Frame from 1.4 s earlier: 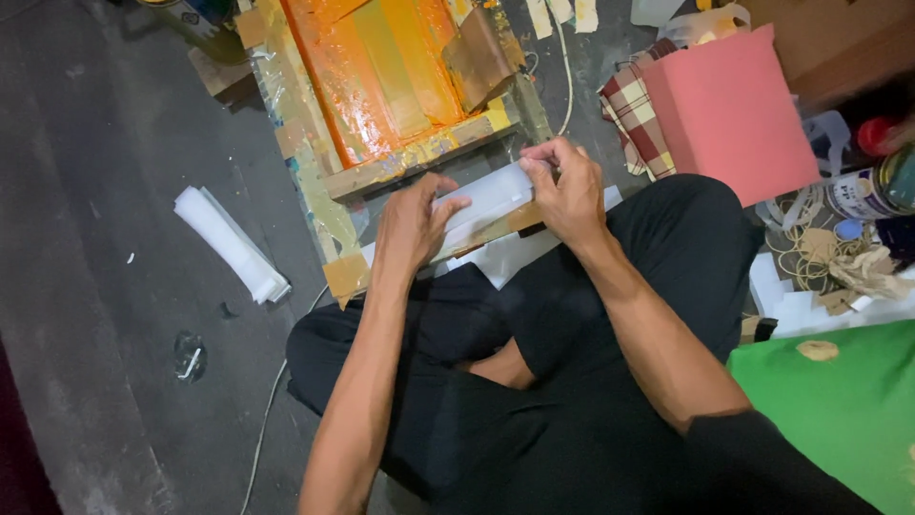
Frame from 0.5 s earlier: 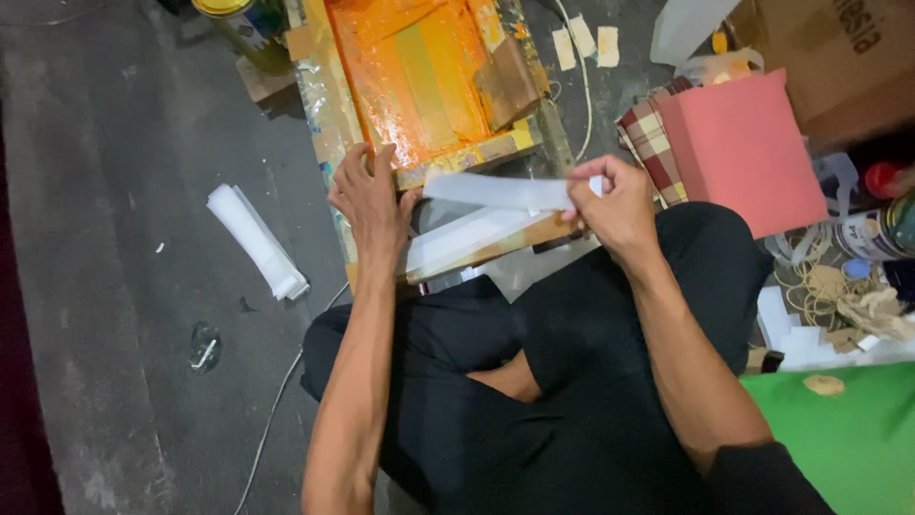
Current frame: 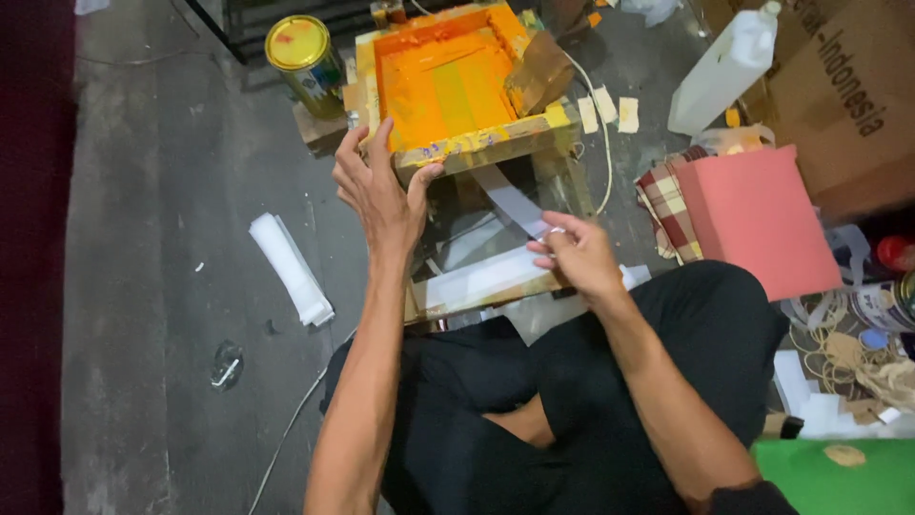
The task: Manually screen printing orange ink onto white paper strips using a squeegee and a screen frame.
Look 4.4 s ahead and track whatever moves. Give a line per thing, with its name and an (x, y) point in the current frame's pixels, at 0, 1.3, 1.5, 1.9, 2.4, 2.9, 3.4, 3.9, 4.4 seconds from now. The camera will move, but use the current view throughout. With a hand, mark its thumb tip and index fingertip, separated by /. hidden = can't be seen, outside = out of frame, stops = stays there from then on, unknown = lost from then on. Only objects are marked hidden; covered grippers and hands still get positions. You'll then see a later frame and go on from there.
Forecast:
wooden screen frame with orange ink: (455, 83) (458, 65) (457, 66) (459, 92) stops
white paper strip: (515, 203) (478, 177) (476, 178) (476, 189) (476, 189) (467, 184) (454, 189) (457, 193) (452, 232)
left hand: (443, 160)/(391, 117) (434, 110)/(374, 67) (434, 108)/(374, 65) (428, 103)/(360, 63) (427, 103)/(369, 69) (427, 112)/(372, 73) stops
right hand: (548, 237)/(546, 214) (483, 258)/(500, 219) (473, 252)/(497, 213) (537, 271)/(525, 228) (526, 268)/(514, 239) (496, 248)/(485, 240) (496, 252)/(497, 253) (502, 258)/(496, 243) (495, 248)/(491, 243)

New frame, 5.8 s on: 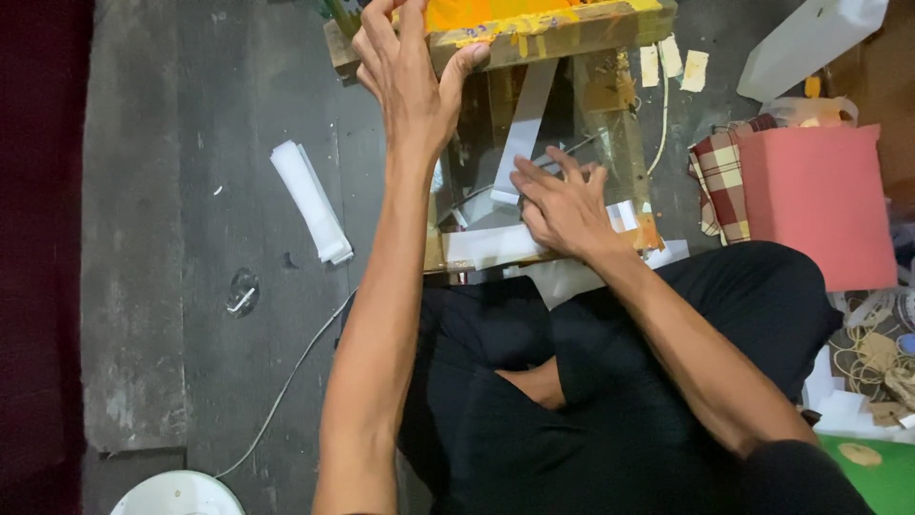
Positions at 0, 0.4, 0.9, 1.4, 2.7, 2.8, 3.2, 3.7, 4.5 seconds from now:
wooden screen frame with orange ink: (529, 21) (535, 26) (530, 29) (534, 28) outside stops
white paper strip: (525, 132) (526, 130) (526, 130) (526, 130) (489, 137) (485, 137) (510, 120) stops
right hand: (530, 205)/(517, 176) (506, 224)/(504, 220) (524, 212)/(523, 220) (520, 205)/(521, 225) (525, 203)/(511, 184) (518, 212)/(508, 193) (516, 181)/(517, 169) (518, 191)/(515, 171) (519, 192)/(518, 166)

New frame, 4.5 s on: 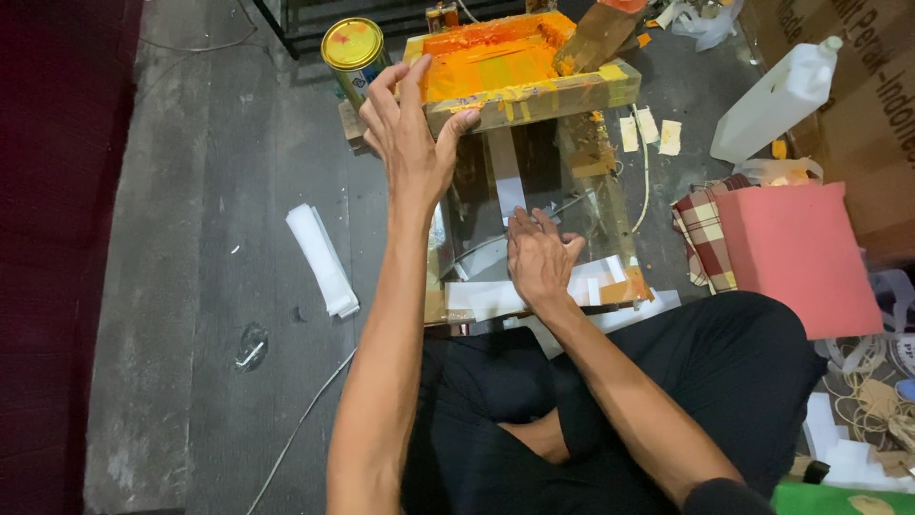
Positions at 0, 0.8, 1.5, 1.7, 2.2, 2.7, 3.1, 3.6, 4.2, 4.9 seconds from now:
wooden screen frame with orange ink: (506, 72) (504, 70) (499, 87) (498, 111) (497, 133) (494, 126) (486, 117) (482, 122) (494, 131) (497, 129)
wooden squeegee: (596, 40) (596, 40) (596, 40) (596, 40) (596, 40) (522, 97) (466, 69) (471, 145) (472, 136) (487, 135)
left hand: (478, 106)/(426, 58) (479, 108)/(425, 58) (479, 146)/(432, 100) (488, 204)/(451, 159) (492, 219)/(448, 172) (431, 161)/(414, 154) (424, 156)/(410, 147) (421, 163)/(407, 153) (438, 176)/(415, 165) (432, 173)/(420, 162)
right hand: (514, 242)/(512, 219) (506, 254)/(513, 223) (529, 267)/(516, 257) (532, 267)/(518, 262) (571, 219)/(556, 203) (532, 132)/(549, 116) (480, 98)/(481, 102) (492, 176)/(491, 174) (500, 167)/(498, 168) (496, 164)/(493, 161)

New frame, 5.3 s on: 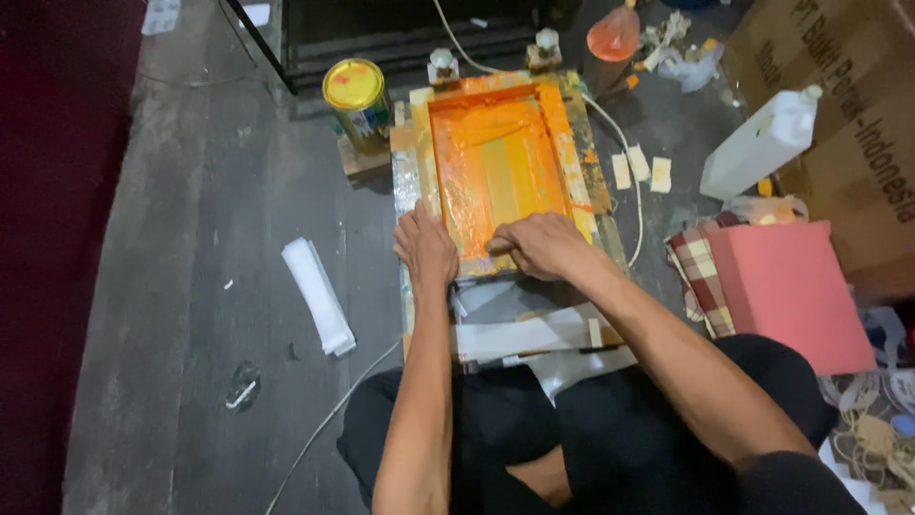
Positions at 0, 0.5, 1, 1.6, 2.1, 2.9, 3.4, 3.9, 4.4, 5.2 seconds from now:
wooden squeegee: (512, 246) (488, 154) (497, 200) (506, 230) (481, 134) (490, 225) (481, 150) (474, 142) (483, 208) (475, 127)
right hand: (518, 252)/(514, 252) (492, 163)/(491, 167) (503, 213)/(495, 210) (511, 242)/(512, 241) (488, 151)/(487, 150) (501, 237)/(495, 236) (493, 169)/(499, 169) (485, 162)/(488, 161) (498, 222)/(490, 220) (484, 148)/(482, 145)

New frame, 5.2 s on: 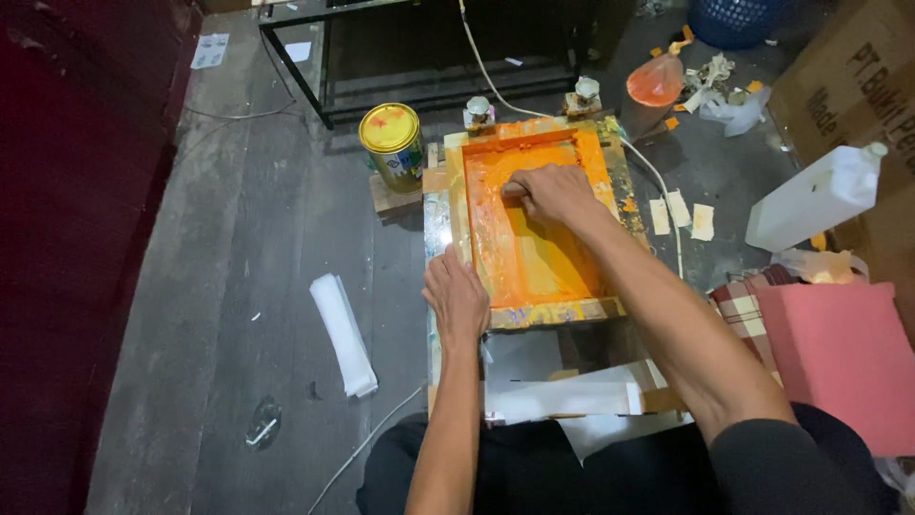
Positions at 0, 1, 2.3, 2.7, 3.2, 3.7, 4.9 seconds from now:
wooden squeegee: (526, 190) (538, 283) (537, 255) (546, 282) (534, 198) (527, 220) (534, 203)
right hand: (528, 200)/(525, 197) (547, 291)/(539, 291) (543, 264)/(535, 261) (552, 289)/(550, 288) (540, 205)/(530, 202) (534, 227)/(528, 224) (533, 209)/(529, 207)

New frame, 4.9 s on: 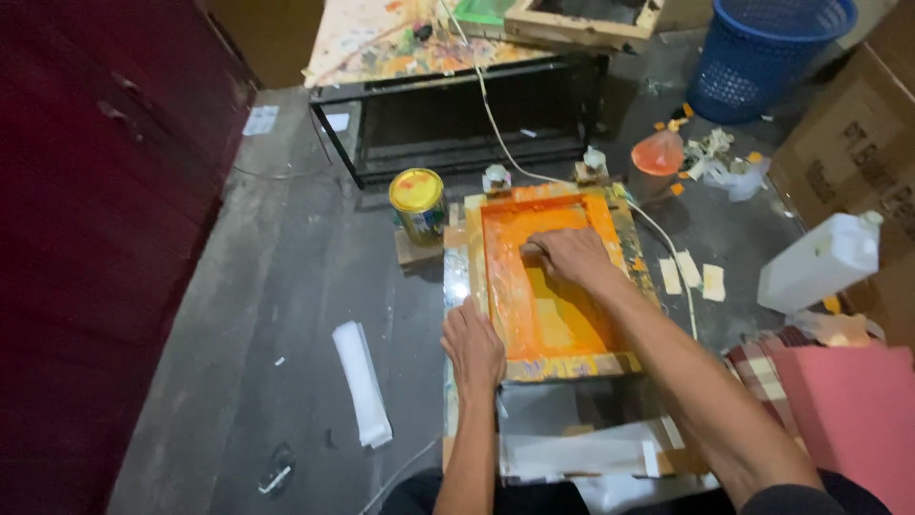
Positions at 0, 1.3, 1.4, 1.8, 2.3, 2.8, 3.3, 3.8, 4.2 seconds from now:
wooden screen frame with orange ink: (549, 282) (540, 259) (544, 268) (555, 275) (543, 262) (548, 262) (550, 281) (546, 268) (541, 263)
wooden squeegee: (543, 252) (551, 317) (549, 291) (546, 254) (548, 305) (556, 327) (546, 256) (547, 295) (555, 332)
right hand: (542, 258)/(539, 255) (556, 324)/(546, 324) (555, 296)/(546, 293) (548, 261)/(544, 259) (555, 313)/(544, 309) (562, 337)/(553, 336) (544, 258)/(539, 260) (554, 306)/(545, 299) (562, 340)/(556, 341)

